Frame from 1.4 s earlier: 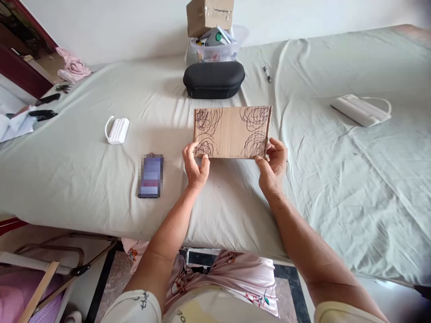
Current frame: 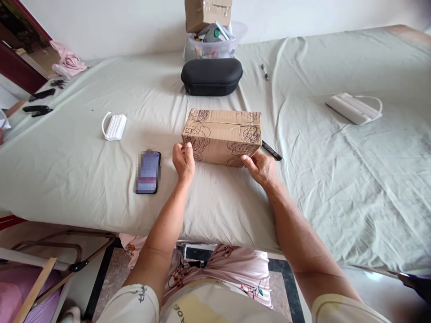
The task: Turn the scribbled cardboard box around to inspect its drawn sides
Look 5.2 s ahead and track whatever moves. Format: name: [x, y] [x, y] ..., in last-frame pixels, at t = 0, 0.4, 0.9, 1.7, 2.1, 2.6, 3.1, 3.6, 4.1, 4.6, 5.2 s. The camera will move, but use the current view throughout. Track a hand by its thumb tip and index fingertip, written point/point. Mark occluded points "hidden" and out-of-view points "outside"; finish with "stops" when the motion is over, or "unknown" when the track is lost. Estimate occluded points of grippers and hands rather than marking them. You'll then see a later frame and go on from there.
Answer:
scribbled cardboard box: [223, 136] [224, 137] [224, 132] [218, 127] [220, 131] [212, 126] [231, 127] [228, 132] [223, 131] stops
left hand: [187, 141]/[187, 148] [201, 148]/[188, 134] [224, 159]/[226, 143] [233, 164]/[221, 145] [221, 161]/[220, 145] [209, 152]/[203, 136] [209, 151]/[205, 146] [212, 148]/[205, 144] [198, 142]/[199, 148] [208, 146]/[200, 146] [223, 159]/[195, 139]
right hand: [241, 155]/[248, 163] [252, 153]/[267, 129] [230, 161]/[231, 144] [225, 173]/[219, 159] [245, 156]/[248, 134] [232, 163]/[231, 146] [258, 147]/[255, 142] [248, 150]/[248, 146] [237, 155]/[243, 155] [235, 161]/[240, 162] [227, 159]/[243, 157]

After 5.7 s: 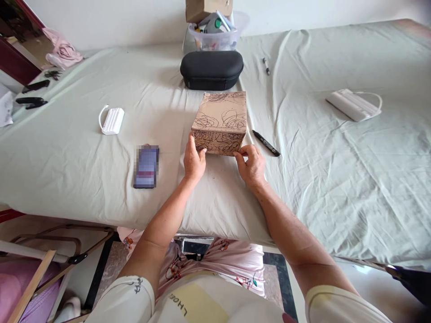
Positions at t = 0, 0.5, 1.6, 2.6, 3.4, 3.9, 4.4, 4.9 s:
scribbled cardboard box: [220, 123] [220, 128] [225, 125] [226, 129] [224, 125] [231, 133] [232, 127] [229, 127]
left hand: [203, 148]/[192, 131] [194, 142]/[184, 125] [216, 155]/[219, 148] [200, 141]/[193, 134] [200, 146]/[193, 141] [201, 148]/[197, 134] [213, 150]/[220, 136] [212, 150]/[220, 136]
right hand: [236, 152]/[240, 156] [218, 165]/[224, 168] [235, 154]/[231, 141] [259, 139]/[259, 138] [244, 149]/[249, 140] [274, 148]/[273, 134] [230, 153]/[233, 137] [248, 148]/[250, 131]

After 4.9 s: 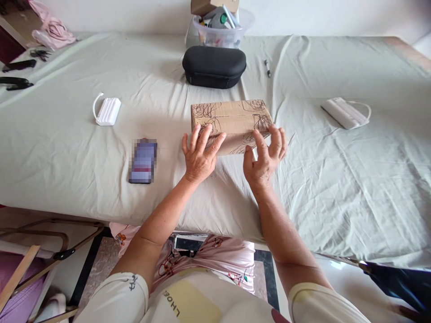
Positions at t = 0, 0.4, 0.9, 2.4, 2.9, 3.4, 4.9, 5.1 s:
scribbled cardboard box: [231, 126] [230, 125] [228, 124] [227, 125] [225, 126] [224, 127] [236, 111] [235, 111]
left hand: [211, 148]/[221, 134] [205, 142]/[199, 122] [199, 146]/[192, 130] [216, 151]/[222, 138] [206, 144]/[210, 135] [199, 139]/[200, 130] [201, 139]/[198, 136] [198, 139]/[197, 139]
right hand: [247, 147]/[251, 131] [256, 146]/[270, 126] [241, 151]/[245, 142] [223, 157]/[221, 141] [240, 152]/[235, 142] [253, 148]/[257, 133] [267, 143]/[273, 132] [259, 145]/[271, 130]

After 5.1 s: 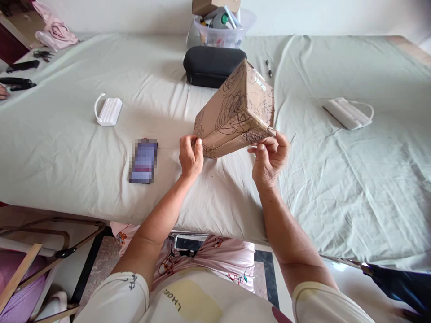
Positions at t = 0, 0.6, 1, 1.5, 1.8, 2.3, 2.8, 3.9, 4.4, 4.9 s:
scribbled cardboard box: [236, 111] [226, 114] [228, 115] [212, 110] [217, 114] [223, 128] [219, 124] [224, 122] stops
left hand: [199, 139]/[197, 139] [211, 141]/[201, 138] [213, 143]/[203, 143] [211, 142]/[208, 145] [216, 151]/[213, 156] [223, 156]/[217, 164] [219, 154]/[217, 144] [211, 143]/[202, 129] [207, 151]/[202, 136] [221, 154]/[199, 133]
right hand: [260, 146]/[272, 131] [227, 154]/[233, 146] [223, 160]/[230, 158] [236, 149]/[246, 145] [252, 143]/[257, 143] [253, 145]/[254, 147] [227, 164]/[220, 160] [238, 154]/[239, 151] [233, 156]/[239, 151] [221, 155]/[240, 143]

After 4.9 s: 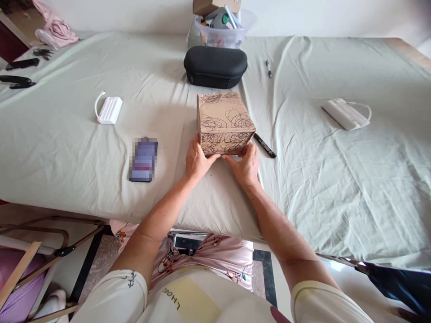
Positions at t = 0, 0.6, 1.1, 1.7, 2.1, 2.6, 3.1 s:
left hand: [221, 154]/[199, 132] [209, 148]/[199, 135] [215, 146]/[207, 125] [212, 146]/[204, 129] [212, 146]/[204, 129] [205, 143]/[196, 123] [205, 142]/[195, 121]
right hand: [221, 154]/[239, 143] [238, 154]/[237, 152] [241, 146]/[248, 130] [238, 147]/[243, 135] [243, 146]/[246, 133] [260, 151]/[256, 142] [254, 147]/[252, 140]

